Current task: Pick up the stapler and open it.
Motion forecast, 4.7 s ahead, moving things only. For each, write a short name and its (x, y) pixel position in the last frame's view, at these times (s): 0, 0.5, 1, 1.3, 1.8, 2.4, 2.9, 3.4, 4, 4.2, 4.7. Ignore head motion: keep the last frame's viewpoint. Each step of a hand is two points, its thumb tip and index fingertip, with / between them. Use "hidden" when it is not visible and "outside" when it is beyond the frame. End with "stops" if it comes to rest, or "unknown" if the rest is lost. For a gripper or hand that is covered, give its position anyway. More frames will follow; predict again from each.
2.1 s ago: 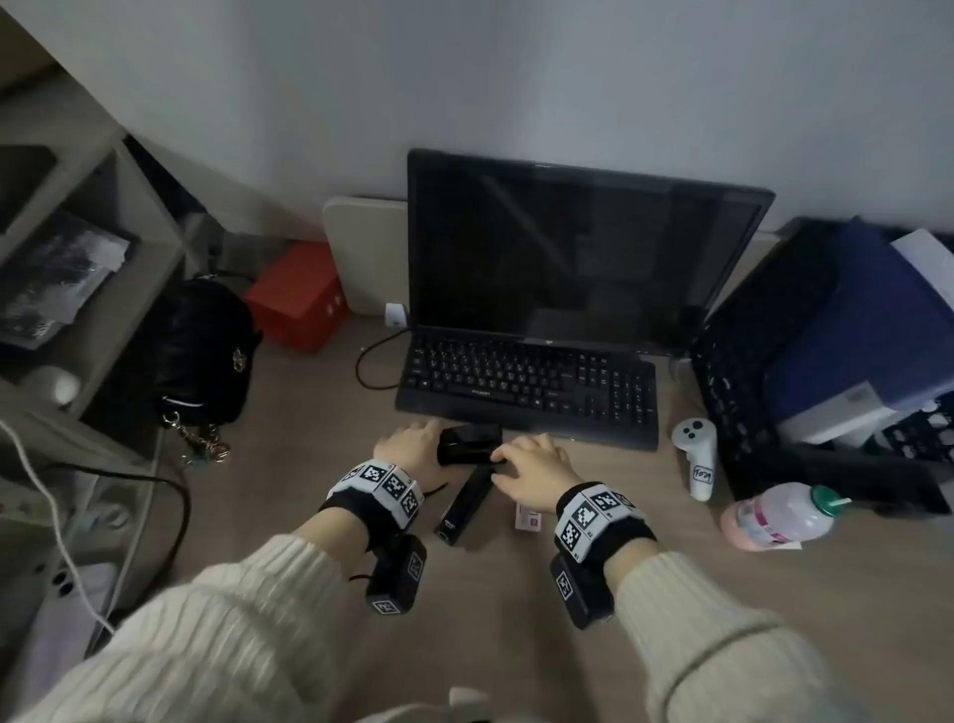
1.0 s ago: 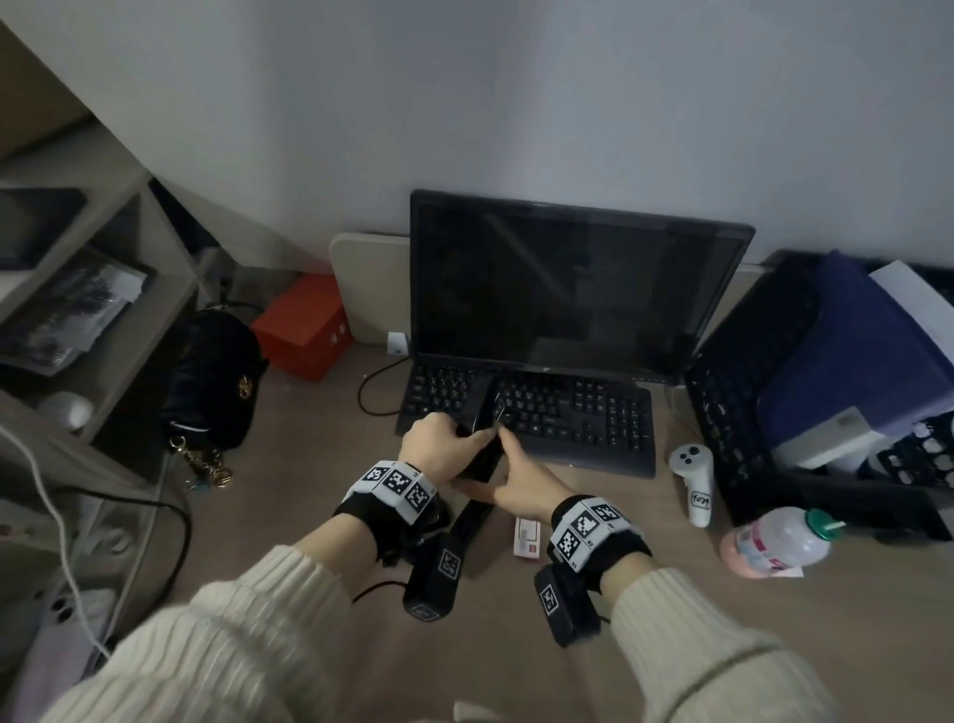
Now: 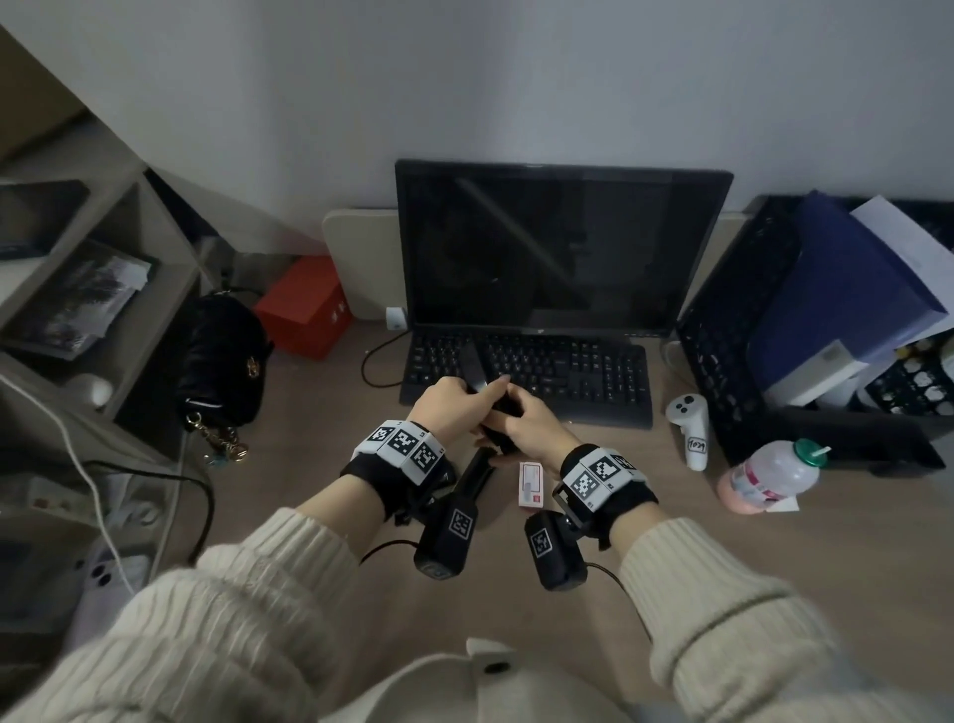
black stapler with metal staple tray: (490, 395) (485, 408) (487, 405) (492, 418) (498, 423) (482, 420) (478, 405) (477, 404) (482, 399) stops
left hand: (507, 374)/(485, 409) (502, 388)/(482, 422) (502, 376)/(477, 417) (491, 367)/(481, 420) (485, 358)/(496, 421) (462, 350)/(482, 356) (459, 341)/(485, 349) (455, 343)/(476, 352) (448, 371)/(460, 383) (443, 364)/(460, 380) (421, 344)/(426, 372)
right hand: (475, 409)/(482, 392) (468, 422)/(477, 405) (469, 409)/(481, 393) (474, 408)/(484, 398) (491, 394)/(495, 398) (492, 401)/(478, 406) (486, 386)/(479, 390) (485, 390)/(475, 393) (506, 385)/(478, 414) (519, 375)/(476, 409) (517, 377)/(486, 406)

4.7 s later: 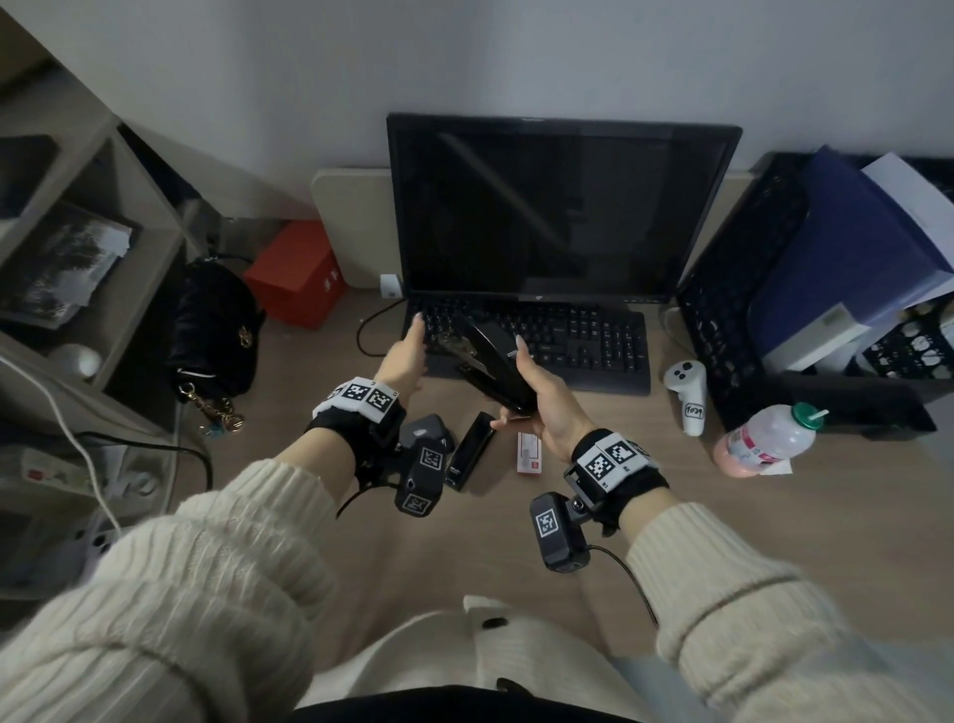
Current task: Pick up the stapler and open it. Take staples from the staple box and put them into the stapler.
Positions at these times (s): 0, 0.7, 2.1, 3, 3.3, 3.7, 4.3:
black stapler with metal staple tray: (489, 367) (476, 379) (450, 477) (448, 488) (445, 493) (442, 488) (439, 496)
left hand: (418, 310)/(423, 339) (503, 360)/(488, 373) (457, 496)/(446, 479) (451, 512)/(450, 489) (445, 519)/(445, 498) (452, 512)/(457, 487) (465, 483)/(466, 474)
right hand: (517, 341)/(485, 372) (475, 389)/(474, 379) (538, 458)/(537, 470) (534, 461)/(541, 453) (523, 462)/(542, 455) (509, 464)/(539, 453) (521, 488)/(529, 479)

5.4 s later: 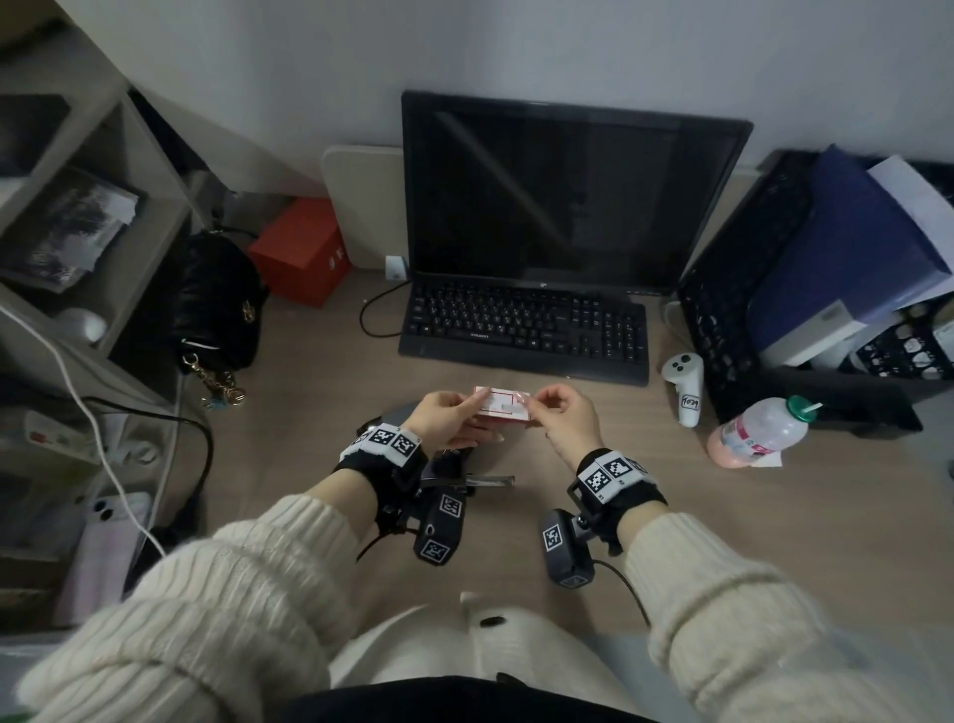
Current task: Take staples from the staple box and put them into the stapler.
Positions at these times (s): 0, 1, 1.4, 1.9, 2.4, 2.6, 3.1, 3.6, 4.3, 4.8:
small red and white staple box: (504, 404) (499, 388) (510, 393) (516, 389) (512, 372) (509, 376) (488, 381) (471, 363) (470, 366) (468, 370)
left hand: (490, 386)/(488, 408) (500, 382)/(501, 393) (503, 391)/(508, 409) (510, 428)/(524, 420) (517, 396)/(521, 404) (493, 350)/(506, 377) (493, 357)/(494, 375) (472, 345)/(477, 363) (484, 353)/(484, 367) (480, 358)/(475, 370)
right hand: (517, 398)/(531, 401) (518, 388)/(514, 388) (521, 378)/(517, 384) (527, 363)/(538, 359) (509, 368)/(522, 342) (505, 364)/(528, 337) (490, 381)/(508, 356) (503, 364)/(501, 387) (506, 358)/(508, 385) (511, 370)/(521, 376)

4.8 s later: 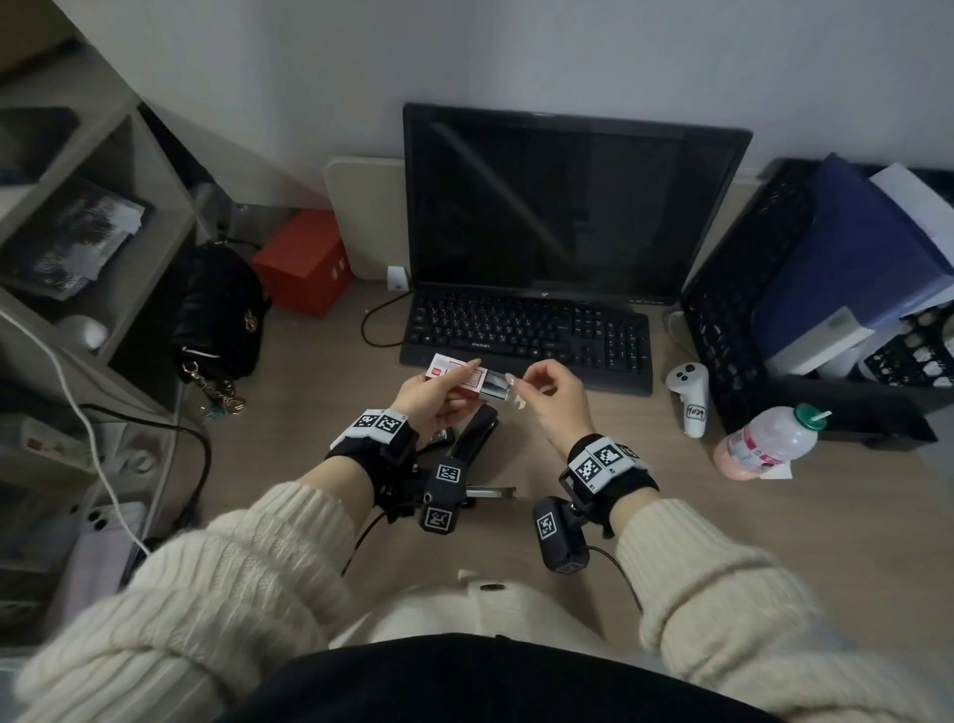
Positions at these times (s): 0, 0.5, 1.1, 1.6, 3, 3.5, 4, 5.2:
small red and white staple box: (468, 377) (474, 378) (472, 381) (467, 383) (460, 389) (448, 414) (439, 434) (438, 437)
silver strip of staples: hidden hidden hidden hidden (504, 406) (516, 432) (492, 480) (492, 485)
left hand: (480, 365)/(475, 377) (491, 364)/(489, 376) (486, 368)/(488, 376) (482, 369)/(480, 380) (468, 375)/(467, 385) (447, 395)/(449, 408) (436, 414)/(441, 426) (435, 417)/(440, 425)
right hand: (512, 377)/(522, 383) (498, 370)/(536, 405) (500, 371)/(516, 406) (501, 386)/(513, 403) (509, 380)/(511, 413) (515, 416)/(518, 434) (475, 470)/(497, 493) (482, 493)/(482, 489)

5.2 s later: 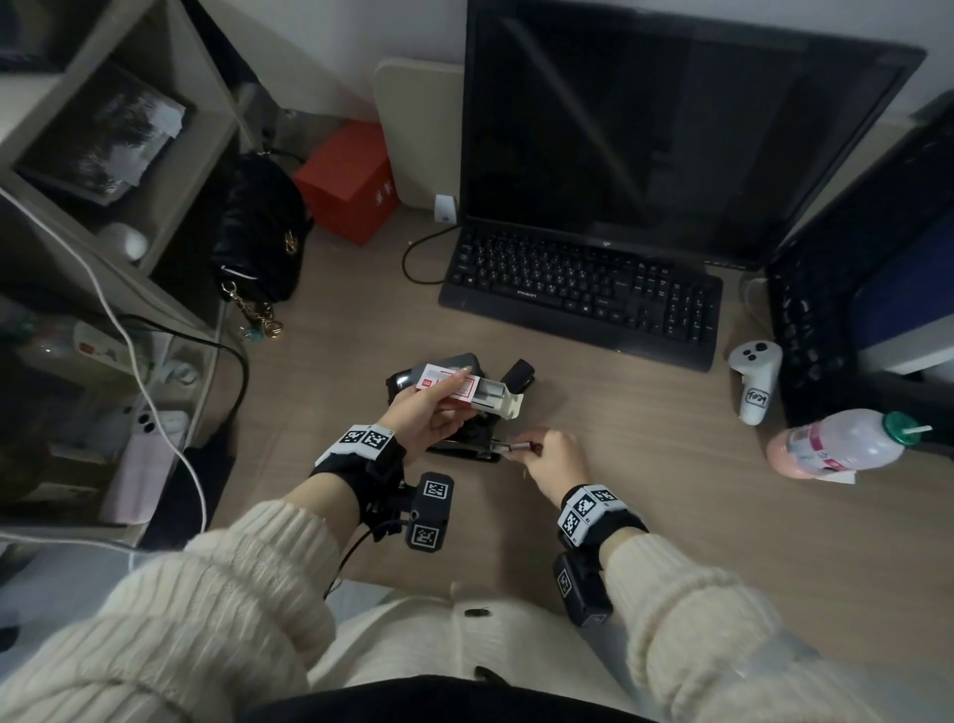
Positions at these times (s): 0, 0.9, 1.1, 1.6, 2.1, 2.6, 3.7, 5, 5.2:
small red and white staple box: (468, 391) (474, 387) (474, 387) (475, 389) (474, 389) (473, 386) (501, 336) (505, 353) (504, 354)
left hand: (467, 370)/(472, 378) (471, 366)/(475, 374) (472, 367)/(475, 376) (470, 368)/(475, 376) (470, 368)/(475, 375) (470, 365)/(474, 373) (512, 323)/(513, 333) (520, 341)/(518, 346) (518, 339)/(516, 348)
right hand: (507, 451)/(508, 448) (516, 445)/(514, 437) (511, 443)/(511, 439) (503, 446)/(509, 442) (506, 446)/(510, 443) (500, 452)/(514, 435) (528, 336)/(552, 374) (537, 356)/(539, 387) (538, 355)/(544, 395)

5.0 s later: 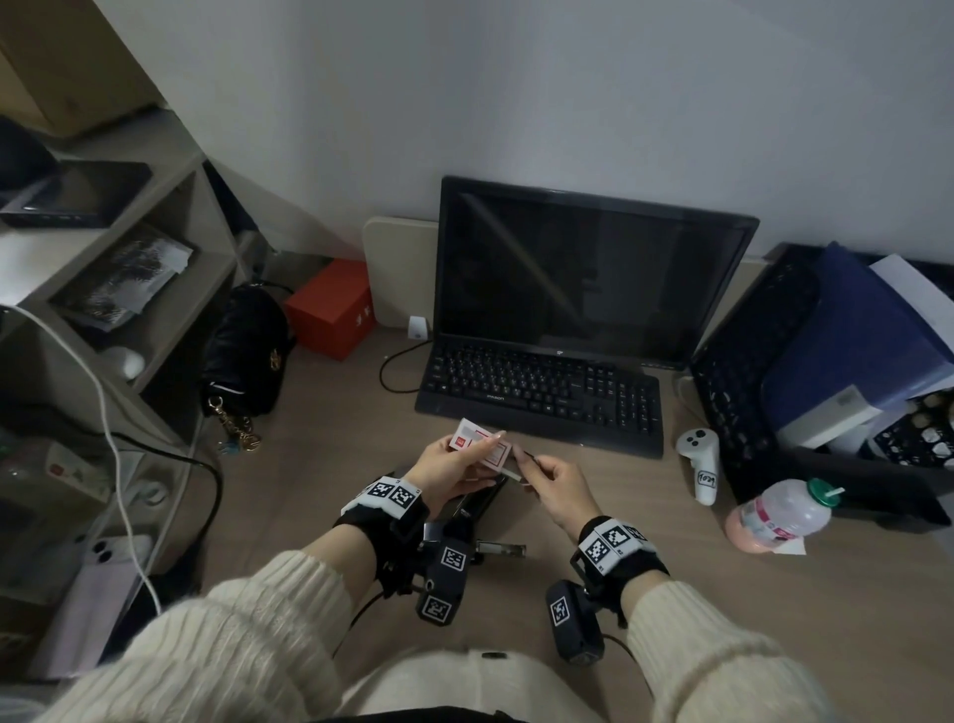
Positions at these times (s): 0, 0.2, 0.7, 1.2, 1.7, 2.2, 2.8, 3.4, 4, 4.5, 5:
small red and white staple box: (486, 449) (485, 449) (482, 453) (477, 452) (470, 459) (475, 450) (480, 444) (481, 447) (479, 455) (460, 474) (450, 477)
silver strip of staples: hidden hidden hidden hidden hidden (512, 448) (522, 443) (526, 430) (524, 449) (532, 524) (525, 543)
left hand: (499, 436)/(496, 441) (497, 435)/(495, 443) (494, 439)/(492, 452) (491, 438)/(487, 450) (474, 441)/(467, 455) (484, 435)/(483, 450) (490, 428)/(494, 439) (491, 428)/(493, 439) (489, 437)/(495, 448) (460, 454)/(464, 466) (451, 457)/(456, 469)
right hand: (515, 449)/(517, 480) (516, 447)/(523, 487) (510, 451)/(519, 486) (508, 445)/(513, 482) (517, 455)/(518, 473) (496, 454)/(501, 443) (508, 451)/(519, 439) (513, 427)/(517, 428) (514, 444)/(519, 452) (514, 523)/(522, 526) (504, 543)/(508, 533)

